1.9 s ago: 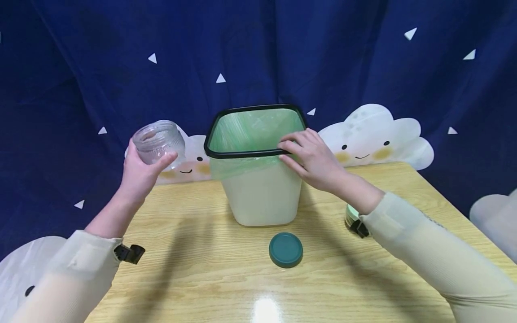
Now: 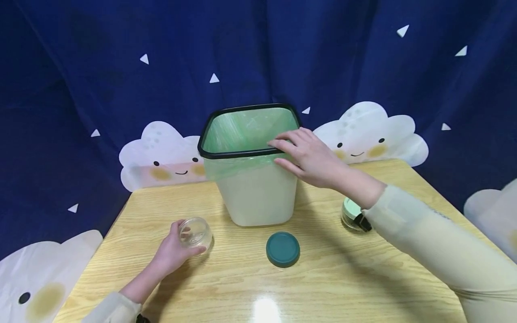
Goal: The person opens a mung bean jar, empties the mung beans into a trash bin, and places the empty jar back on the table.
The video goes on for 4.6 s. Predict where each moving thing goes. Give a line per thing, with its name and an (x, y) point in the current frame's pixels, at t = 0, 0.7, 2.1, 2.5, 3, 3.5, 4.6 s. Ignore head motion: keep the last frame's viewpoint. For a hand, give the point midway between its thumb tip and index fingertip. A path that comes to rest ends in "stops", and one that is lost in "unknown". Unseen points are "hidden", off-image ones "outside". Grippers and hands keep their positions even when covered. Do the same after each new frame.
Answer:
left hand: (198, 234) (198, 219) (225, 210) (247, 221) (271, 229) (293, 235) unknown
right hand: (274, 153) (298, 154) (366, 170) (374, 185) (374, 201) (375, 210) (361, 214)

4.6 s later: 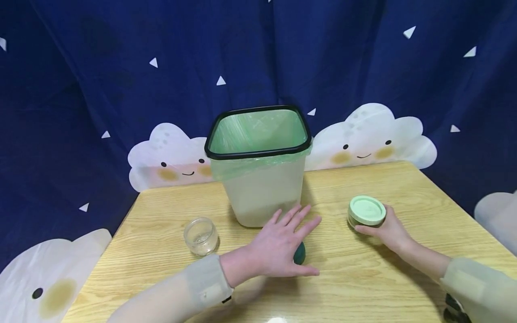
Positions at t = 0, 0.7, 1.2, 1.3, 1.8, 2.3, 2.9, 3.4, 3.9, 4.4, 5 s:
glass jar of mung beans: (366, 217) (372, 208) (374, 197) (372, 196) (347, 200) (332, 201) (323, 197) (317, 193) (317, 183) (314, 184) (320, 188)
light green jar lid: (368, 209) (373, 199) (375, 187) (372, 186) (342, 193) (324, 195) (313, 191) (308, 187) (308, 175) (302, 178) (310, 181)
right hand: (367, 216) (375, 205) (376, 194) (373, 192) (346, 202) (330, 204) (319, 201) (313, 197) (313, 189) (308, 189) (315, 190)

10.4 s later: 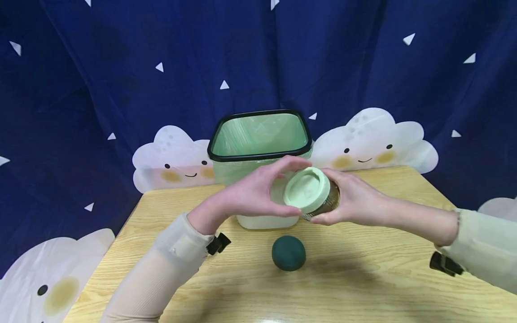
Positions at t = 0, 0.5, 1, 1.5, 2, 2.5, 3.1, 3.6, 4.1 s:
light green jar lid: (306, 189) (306, 188) (305, 187) (306, 188) (303, 190) (305, 190) (301, 186) (272, 187) (245, 241)
left hand: (308, 188) (307, 185) (307, 189) (307, 185) (304, 190) (307, 187) (303, 186) (274, 189) (252, 238)
right hand: (312, 200) (312, 200) (311, 199) (312, 200) (310, 201) (310, 201) (309, 199) (315, 198) (320, 191)

